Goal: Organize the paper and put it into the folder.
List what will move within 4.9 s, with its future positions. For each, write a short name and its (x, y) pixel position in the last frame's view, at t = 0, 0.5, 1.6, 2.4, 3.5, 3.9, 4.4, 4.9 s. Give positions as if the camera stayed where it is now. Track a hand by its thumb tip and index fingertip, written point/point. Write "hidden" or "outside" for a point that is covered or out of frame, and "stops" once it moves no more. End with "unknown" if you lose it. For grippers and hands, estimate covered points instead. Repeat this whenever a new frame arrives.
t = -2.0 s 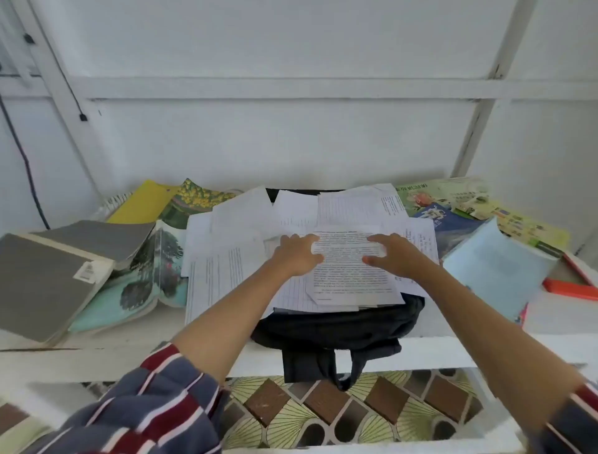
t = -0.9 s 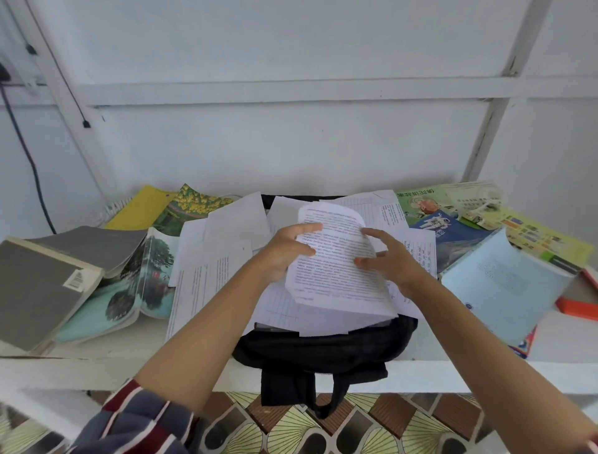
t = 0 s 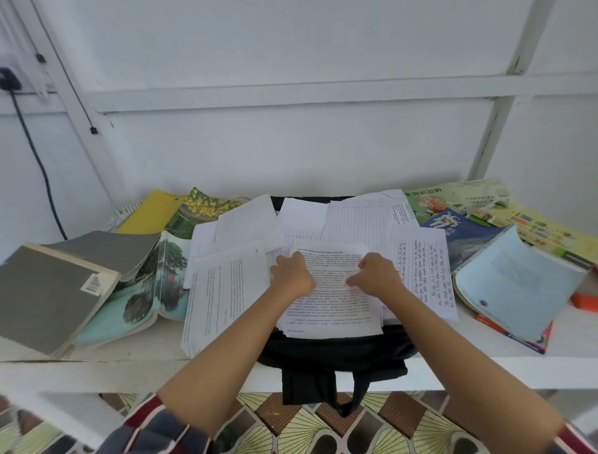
stack of white printed papers: (331, 292) (351, 292) (366, 240) (359, 241) (405, 273) (401, 264) (359, 245) (346, 282)
left hand: (309, 279)/(302, 256) (325, 284)/(311, 260) (342, 241)/(340, 232) (341, 239)/(337, 228) (386, 266)/(370, 235) (385, 262)/(365, 234) (339, 235)/(313, 195) (327, 272)/(318, 239)
right hand: (350, 280)/(360, 268) (362, 279)/(370, 272) (386, 231)/(381, 211) (371, 235)/(378, 212) (423, 268)/(433, 245) (425, 255)/(424, 236) (388, 228)/(383, 207) (363, 272)/(372, 251)

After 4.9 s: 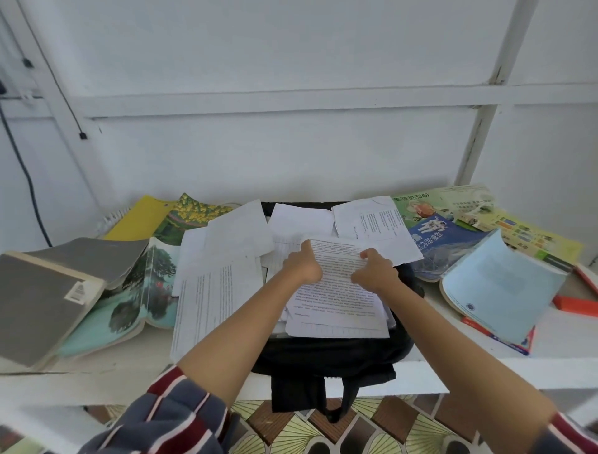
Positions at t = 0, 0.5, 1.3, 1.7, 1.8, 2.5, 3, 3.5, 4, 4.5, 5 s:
stack of white printed papers: (336, 286) (339, 281) (322, 266) (318, 285) (318, 286) (318, 285) (359, 227) (380, 245) (370, 223) (337, 197) (320, 204)
left hand: (317, 277)/(308, 244) (318, 274)/(309, 244) (304, 255)/(274, 226) (298, 274)/(281, 237) (300, 271)/(283, 236) (298, 269)/(271, 232) (328, 218)/(300, 175) (359, 240)/(352, 213) (348, 227)/(347, 195) (307, 216)/(317, 193) (286, 231)/(304, 203)
right hand: (352, 276)/(361, 256) (356, 270)/(364, 247) (344, 253)/(343, 229) (337, 270)/(346, 251) (336, 268)/(348, 249) (339, 273)/(336, 253) (387, 225)/(379, 197) (399, 233)/(390, 218) (388, 219)/(381, 195) (354, 206)/(352, 182) (337, 214)/(335, 186)

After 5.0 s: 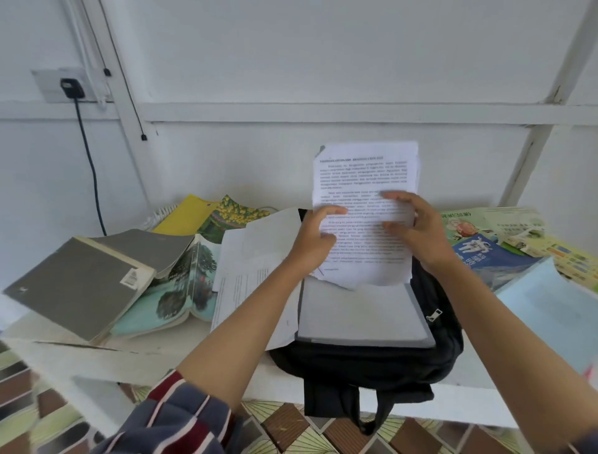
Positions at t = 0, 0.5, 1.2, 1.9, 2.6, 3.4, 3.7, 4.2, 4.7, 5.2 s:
stack of white printed papers: (364, 215) (265, 292) (265, 302) (261, 289) (274, 233) (356, 281) (398, 279) (292, 211) (293, 243) (296, 234)
left hand: (327, 239)/(348, 213) (236, 306)/(248, 285) (236, 314)/(246, 294) (227, 287)/(239, 274) (241, 224)/(247, 225) (273, 254)/(277, 248) (275, 267)/(279, 255) (244, 241)/(244, 239) (268, 242)/(248, 240) (270, 241)/(264, 228)
right hand: (381, 226)/(381, 198) (286, 291)/(281, 270) (284, 296)/(279, 276) (289, 280)/(282, 270) (317, 221)/(300, 215) (363, 255)/(338, 244) (410, 244)/(382, 211) (307, 197)/(294, 172) (298, 232)/(289, 210) (305, 221)/(292, 202)

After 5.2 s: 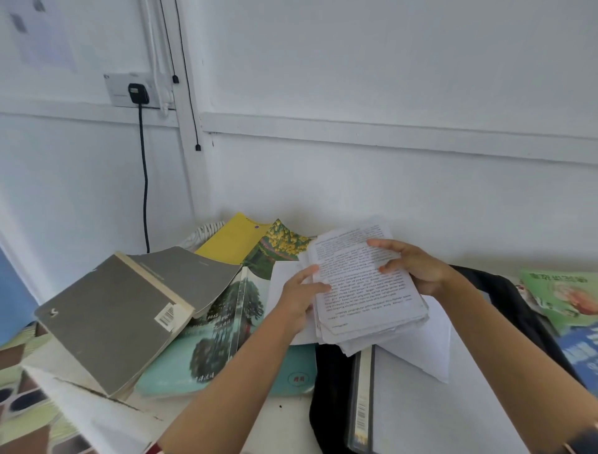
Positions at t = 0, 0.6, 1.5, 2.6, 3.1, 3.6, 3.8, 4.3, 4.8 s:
stack of white printed papers: (364, 286) (315, 294) (309, 301) (403, 310) (414, 293) (463, 252) (476, 240) (449, 261) (449, 267)
left hand: (331, 290)/(323, 269) (283, 293)/(286, 276) (290, 298)/(294, 275) (386, 299)/(392, 277) (394, 281)/(401, 250) (423, 262)/(444, 233) (425, 257)/(442, 222) (416, 286)/(431, 238) (423, 282)/(415, 223)
right hand: (379, 273)/(364, 246) (332, 286)/(327, 268) (328, 293)/(318, 268) (430, 303)/(439, 275) (435, 298)/(441, 270) (485, 273)/(496, 238) (501, 269)/(508, 238) (469, 290)/(470, 249) (464, 304)/(474, 259)

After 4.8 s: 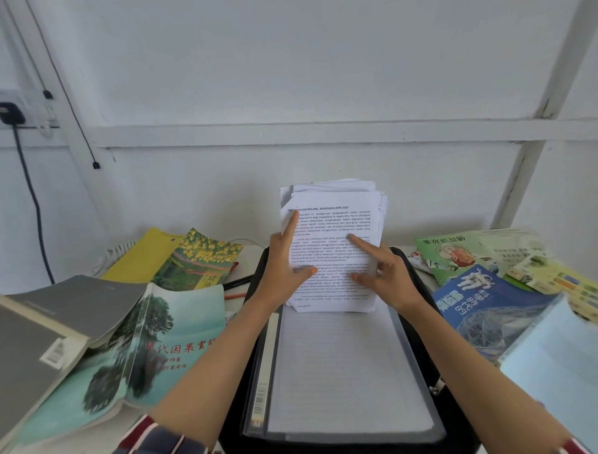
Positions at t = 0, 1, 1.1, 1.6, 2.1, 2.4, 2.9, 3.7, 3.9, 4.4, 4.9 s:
stack of white printed papers: (333, 247) (339, 249) (336, 255) (382, 282) (514, 301) (513, 305) (385, 295) (288, 328) (289, 329) (292, 327) (281, 321)
translucent plastic folder: (338, 346) (338, 346) (338, 346) (338, 346) (338, 346) (332, 347) (261, 335) (237, 339) stops
left hand: (315, 265)/(296, 213) (315, 278)/(307, 231) (315, 283)/(310, 235) (363, 281)/(354, 240) (417, 353)/(390, 302) (382, 324)/(398, 313) (139, 264)/(149, 261) (232, 343)/(224, 289) (225, 350)/(219, 295) (216, 341)/(234, 315) (221, 334)/(222, 322)
right hand: (351, 277)/(351, 236) (351, 278)/(353, 243) (349, 283)/(350, 248) (398, 273)/(398, 238) (540, 297)/(533, 259) (536, 299)/(522, 260) (402, 288)/(392, 251) (299, 325)/(296, 294) (300, 328)/(297, 297) (303, 326)/(299, 295) (292, 318)/(293, 288)

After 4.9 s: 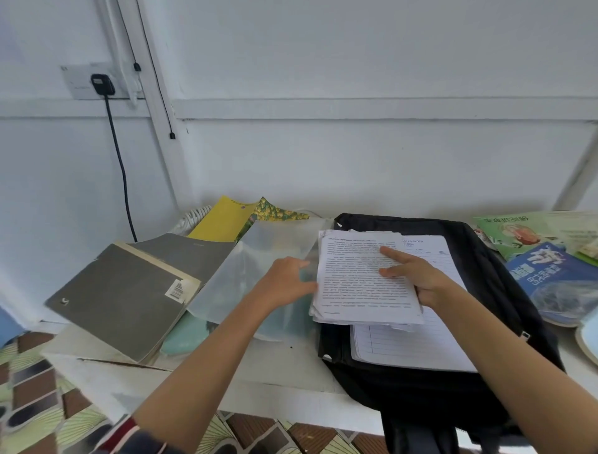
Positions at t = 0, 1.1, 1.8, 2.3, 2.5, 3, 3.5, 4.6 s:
stack of white printed papers: (364, 278) (294, 282) (266, 279) (287, 253) (341, 265) (445, 294) (431, 306) (441, 293)
translucent plastic folder: (332, 290) (340, 289) (336, 289) (345, 287) (377, 291) (419, 299) (407, 302) (409, 289)
left hand: (317, 284)/(313, 275) (244, 243)/(227, 234) (238, 263)/(219, 256) (264, 229)/(248, 200) (339, 217)/(318, 178) (431, 255)/(418, 235) (373, 298)/(348, 260) (375, 284)/(374, 241)
right hand: (379, 276)/(374, 251) (335, 281)/(324, 272) (309, 271)/(306, 270) (329, 226)/(340, 218) (361, 187)/(353, 203) (478, 282)/(476, 272) (461, 299)/(456, 271) (464, 284)/(456, 251)

